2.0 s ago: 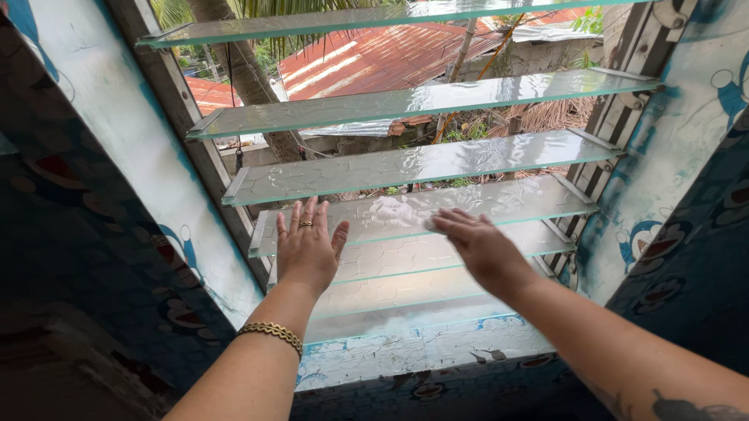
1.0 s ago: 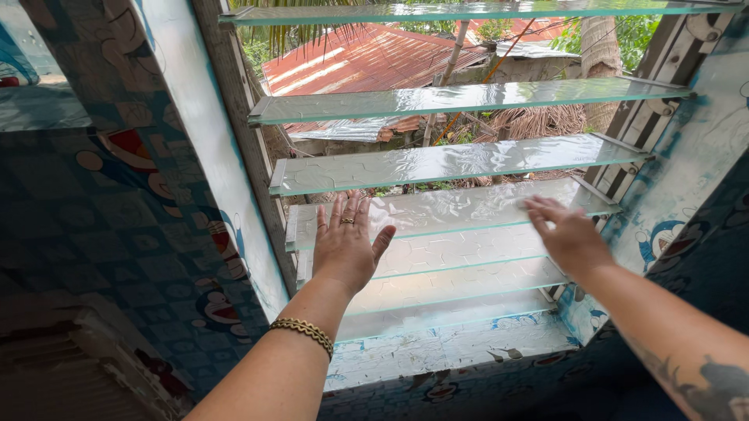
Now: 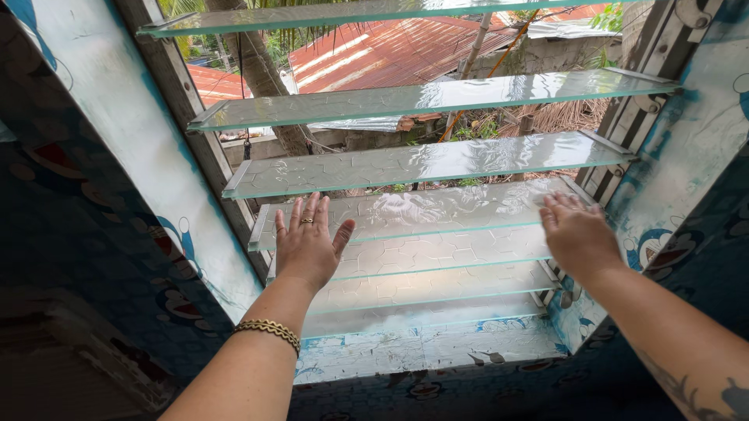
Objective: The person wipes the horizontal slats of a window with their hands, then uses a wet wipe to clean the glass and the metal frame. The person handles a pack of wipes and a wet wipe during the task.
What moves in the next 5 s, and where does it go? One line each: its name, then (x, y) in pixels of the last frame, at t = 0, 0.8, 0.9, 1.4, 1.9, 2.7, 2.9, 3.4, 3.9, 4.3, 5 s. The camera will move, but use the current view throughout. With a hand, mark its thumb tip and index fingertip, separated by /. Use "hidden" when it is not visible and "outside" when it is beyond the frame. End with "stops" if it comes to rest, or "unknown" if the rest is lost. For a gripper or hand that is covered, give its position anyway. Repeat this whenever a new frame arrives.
white wet wipe: (545, 202) (501, 189) (421, 210) (525, 183) (462, 200) (550, 188) (534, 184) (513, 189) (485, 194) (370, 220) (323, 231)
left hand: (352, 222)/(324, 197) (350, 228)/(322, 201) (350, 228)/(323, 200) (349, 227)/(322, 198) (349, 227)/(323, 198) (350, 227)/(325, 199) (351, 227)/(326, 200) (352, 228)/(325, 199) (353, 229)/(327, 199) (364, 244)/(325, 199) (326, 269)/(289, 209)
right hand: (540, 211)/(541, 194) (500, 192)/(505, 181) (430, 216)/(431, 202) (523, 190)/(526, 176) (471, 207)/(468, 195) (537, 197)/(544, 184) (531, 191)/(539, 177) (501, 198)/(510, 183) (478, 202)/(477, 192) (380, 233)/(379, 218) (333, 247)/(325, 229)

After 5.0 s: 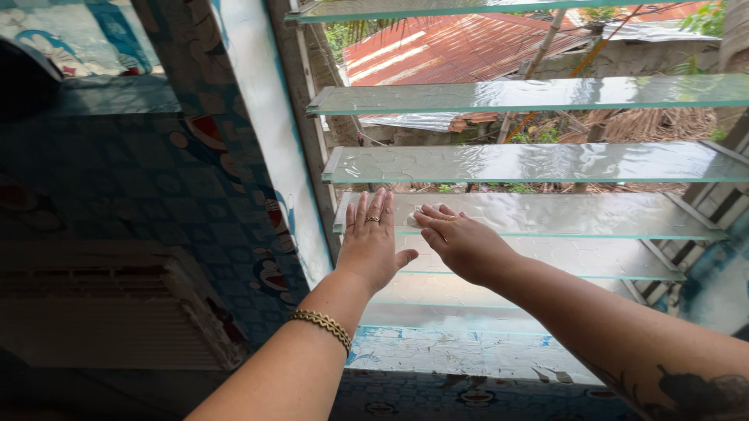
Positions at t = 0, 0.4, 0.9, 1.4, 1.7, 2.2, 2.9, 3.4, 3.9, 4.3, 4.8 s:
white wet wipe: (417, 218) (364, 195) (374, 219) (533, 202) (412, 204) (358, 198) (622, 205) (547, 230) outside (667, 148) (674, 153)
left hand: (417, 254)/(388, 193) (392, 259)/(367, 198) (369, 235)/(365, 199) (393, 231)/(374, 203) (394, 233)/(376, 198) (362, 236)/(351, 203) (433, 209)/(412, 183) (454, 217)/(421, 187) (449, 220)/(460, 200) (419, 155)/(420, 132) (406, 158)/(406, 133)
right hand: (426, 234)/(417, 216) (377, 209)/(374, 193) (378, 239)/(366, 228) (529, 209)/(526, 199) (417, 221)/(416, 203) (358, 217)/(356, 198) (613, 209)/(612, 201) (558, 239)/(547, 222) outside/(748, 149) (660, 139)/(681, 153) (670, 147)/(686, 156)

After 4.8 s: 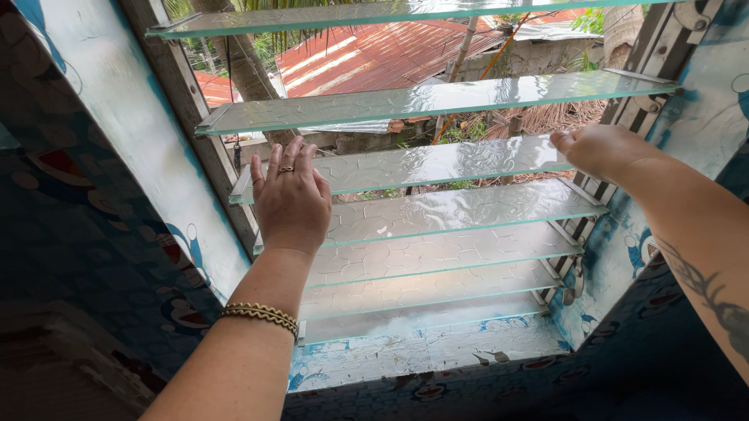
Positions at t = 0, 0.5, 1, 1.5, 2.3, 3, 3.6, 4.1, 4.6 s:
white wet wipe: (557, 140) (555, 145) (548, 137) (552, 139) (560, 136) (538, 136) (512, 136) (446, 158) (330, 167)
left hand: (313, 173)/(310, 146) (313, 175)/(309, 151) (315, 174)/(311, 150) (312, 175)/(308, 151) (315, 173)/(313, 151) (313, 173)/(308, 151) (320, 171)/(316, 148) (302, 187)/(290, 162) (265, 215)/(242, 175)
right hand: (552, 136)/(567, 142) (553, 144)/(562, 145) (546, 133)/(557, 135) (548, 134)/(558, 138) (558, 134)/(578, 139) (532, 133)/(540, 131) (500, 134)/(512, 134) (447, 153)/(442, 152) (327, 175)/(337, 163)

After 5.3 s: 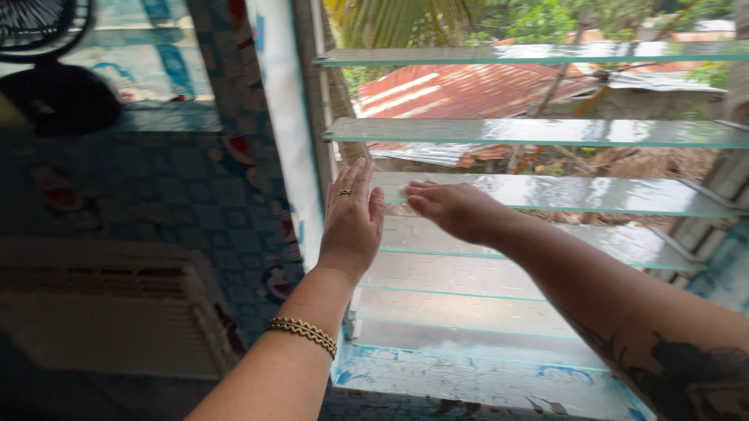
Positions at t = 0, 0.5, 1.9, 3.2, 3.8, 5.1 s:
white wet wipe: (406, 192) (562, 189) (619, 189) (476, 136) (527, 133) (628, 124)
left hand: (379, 191)/(371, 166) (434, 197)/(419, 174) (427, 198)/(418, 174) (416, 158)/(408, 125) (414, 157)/(414, 127) (405, 158)/(409, 129)
right hand: (414, 202)/(410, 192) (557, 182)/(565, 189) (614, 190)/(615, 188) (492, 136)/(480, 134) (533, 131)/(535, 139) (619, 113)/(627, 129)

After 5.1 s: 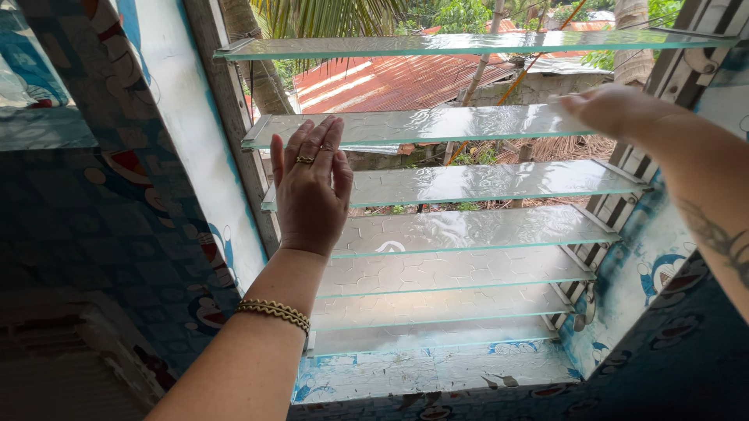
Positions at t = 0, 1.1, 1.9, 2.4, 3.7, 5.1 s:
white wet wipe: (559, 105) (535, 105) (320, 120) (300, 127) (606, 117) (575, 114)
left hand: (339, 155)/(339, 121) (338, 152)/(336, 118) (312, 151)/(287, 109) (293, 163)/(272, 97) (407, 155)/(407, 99) (404, 160)/(406, 100)
right hand: (551, 95)/(558, 110) (530, 96)/(550, 109) (326, 120)/(328, 121) (317, 140)/(311, 136) (604, 108)/(621, 113) (576, 106)/(572, 113)

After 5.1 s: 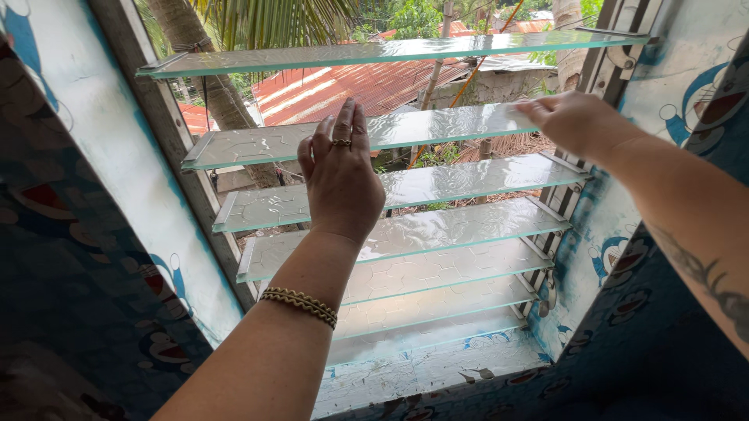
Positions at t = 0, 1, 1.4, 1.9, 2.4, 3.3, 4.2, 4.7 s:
white wet wipe: (518, 112) (473, 119) (512, 34) (350, 47) (554, 32) (479, 36) (325, 51) (357, 40)
left hand: (357, 168)/(352, 107) (357, 171)/(351, 108) (340, 151)/(364, 93) (293, 104)/(278, 26) (285, 108)/(286, 44) (286, 107)/(289, 41) (290, 123)/(281, 31) (219, 123)/(162, 24)
right hand: (518, 105)/(517, 111) (482, 118)/(473, 116) (529, 49)/(506, 43) (352, 47)/(359, 52) (543, 26)/(536, 35) (476, 22)/(489, 34) (339, 45)/(351, 58) (360, 32)/(387, 37)

